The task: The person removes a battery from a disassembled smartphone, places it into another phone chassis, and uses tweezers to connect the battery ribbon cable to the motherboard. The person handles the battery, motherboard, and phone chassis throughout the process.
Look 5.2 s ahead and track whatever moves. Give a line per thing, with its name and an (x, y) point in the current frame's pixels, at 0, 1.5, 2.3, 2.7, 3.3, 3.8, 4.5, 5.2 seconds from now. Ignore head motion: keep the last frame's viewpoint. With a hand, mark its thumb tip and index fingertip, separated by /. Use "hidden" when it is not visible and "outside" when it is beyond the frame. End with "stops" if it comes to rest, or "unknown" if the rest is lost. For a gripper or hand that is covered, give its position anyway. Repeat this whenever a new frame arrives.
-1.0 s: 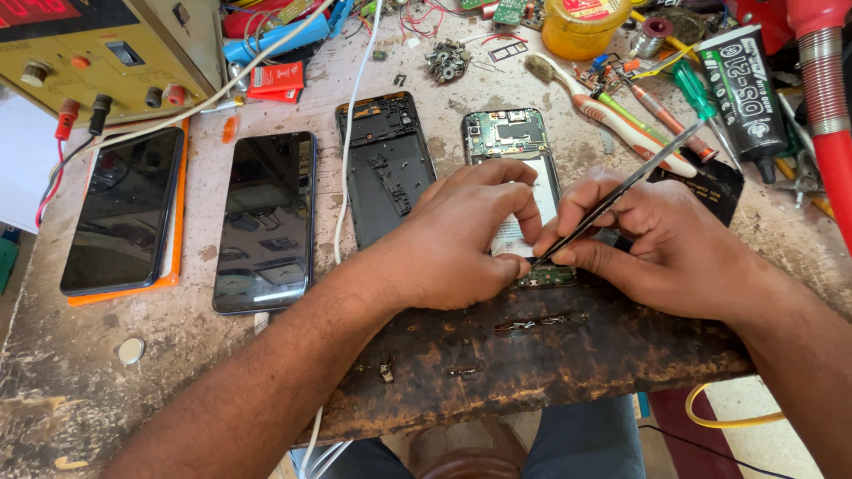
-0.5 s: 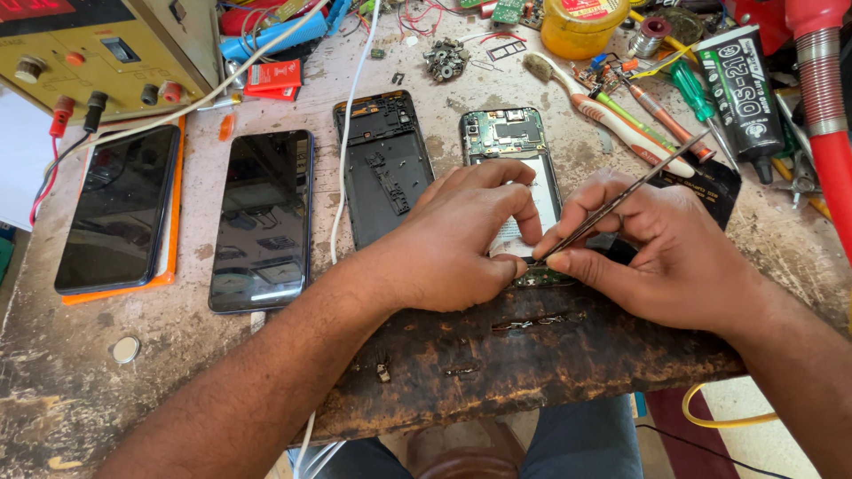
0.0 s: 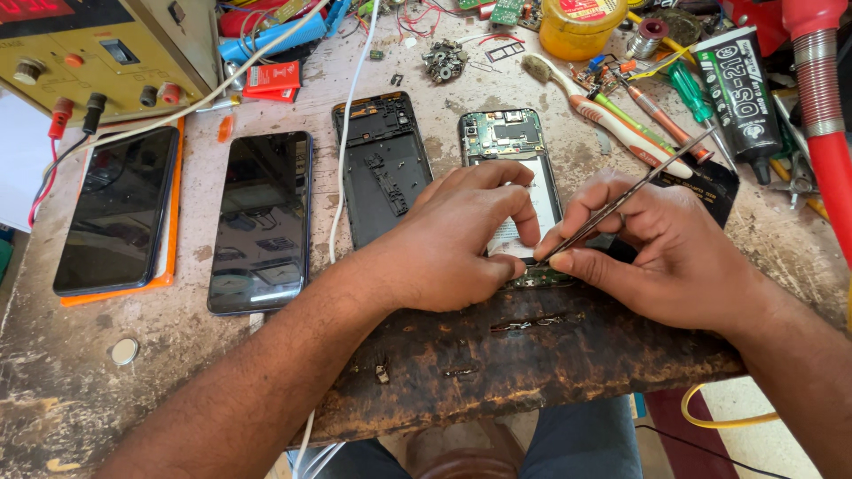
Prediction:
metal tweezers: (624, 197) (643, 205) (634, 206) (646, 205) (666, 211) (666, 209) (721, 223) (727, 251)
left hand: (513, 273)/(522, 241) (518, 274)/(523, 243) (513, 268)/(524, 248) (514, 268)/(525, 249) (517, 272)/(531, 251) (519, 272)/(536, 245) (517, 268)/(537, 224) (517, 272)/(549, 168)
right hand: (565, 258)/(568, 232) (576, 264)/(576, 238) (568, 265)/(566, 246) (578, 266)/(581, 242) (591, 263)/(598, 241) (594, 262)/(602, 239) (602, 246)/(633, 209) (604, 269)/(621, 257)

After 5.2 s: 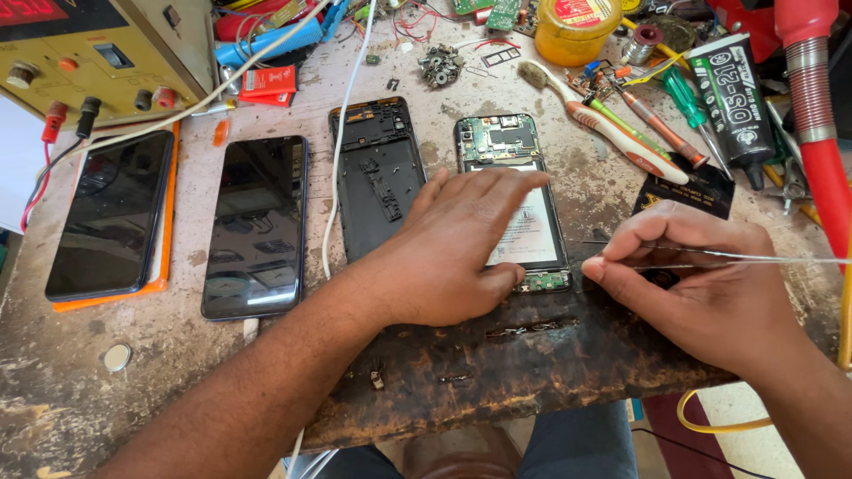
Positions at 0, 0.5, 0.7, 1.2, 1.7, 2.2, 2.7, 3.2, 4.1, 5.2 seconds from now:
metal tweezers: (722, 255) (708, 247) (710, 241) (675, 243) (668, 241) (662, 241) (656, 242) (662, 245) (666, 237) (679, 221)
left hand: (513, 276)/(545, 173) (512, 274)/(525, 155) (514, 271)/(528, 153) (514, 271)/(530, 154) (514, 270)/(526, 154) (516, 273)/(527, 152) (512, 270)/(525, 150) (515, 271)/(530, 149) (511, 271)/(531, 150) (499, 301)/(496, 254)
right hand: (600, 273)/(616, 261) (596, 272)/(612, 258) (593, 266)/(606, 245) (578, 271)/(584, 248) (576, 266)/(580, 247) (572, 270)/(577, 251) (566, 273)/(572, 256) (570, 271)/(574, 256) (577, 263)/(581, 248) (583, 258)/(574, 244)

